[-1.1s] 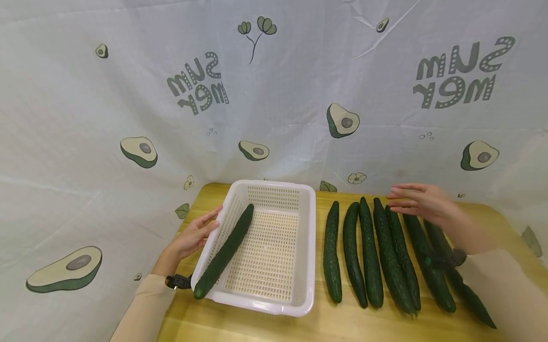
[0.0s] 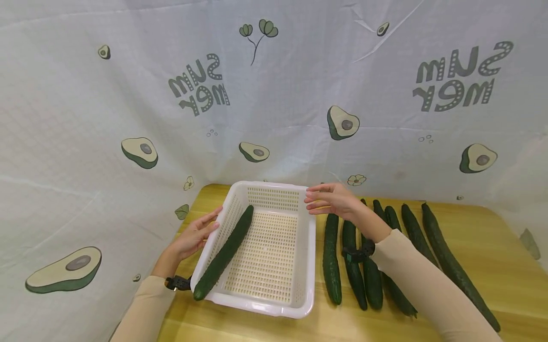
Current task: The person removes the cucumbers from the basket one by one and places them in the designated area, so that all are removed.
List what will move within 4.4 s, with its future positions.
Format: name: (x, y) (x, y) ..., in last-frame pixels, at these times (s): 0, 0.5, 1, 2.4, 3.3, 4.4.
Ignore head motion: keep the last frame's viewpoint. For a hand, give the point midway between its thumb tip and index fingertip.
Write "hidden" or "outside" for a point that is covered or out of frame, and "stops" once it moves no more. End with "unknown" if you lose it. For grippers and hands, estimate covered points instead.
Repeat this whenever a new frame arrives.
dark green cucumber: (226, 254) (226, 254) (226, 254) (226, 253) (227, 253) (261, 234)
right hand: (319, 193) (289, 198) (269, 209) (240, 235) (241, 234) (273, 207)

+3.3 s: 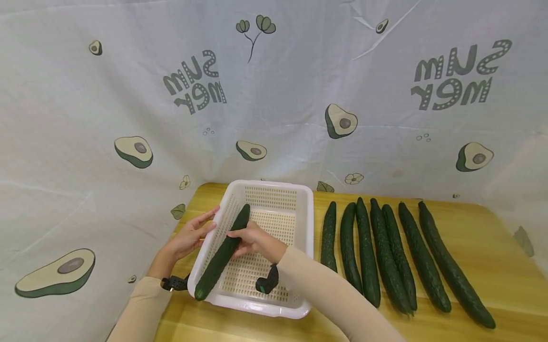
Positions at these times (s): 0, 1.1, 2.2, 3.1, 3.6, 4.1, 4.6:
dark green cucumber: (224, 253) (259, 234) (297, 234) (328, 236) (346, 240) (367, 243) hidden
right hand: (238, 233) (271, 207) (313, 203) (342, 202) (360, 205) (382, 209) unknown

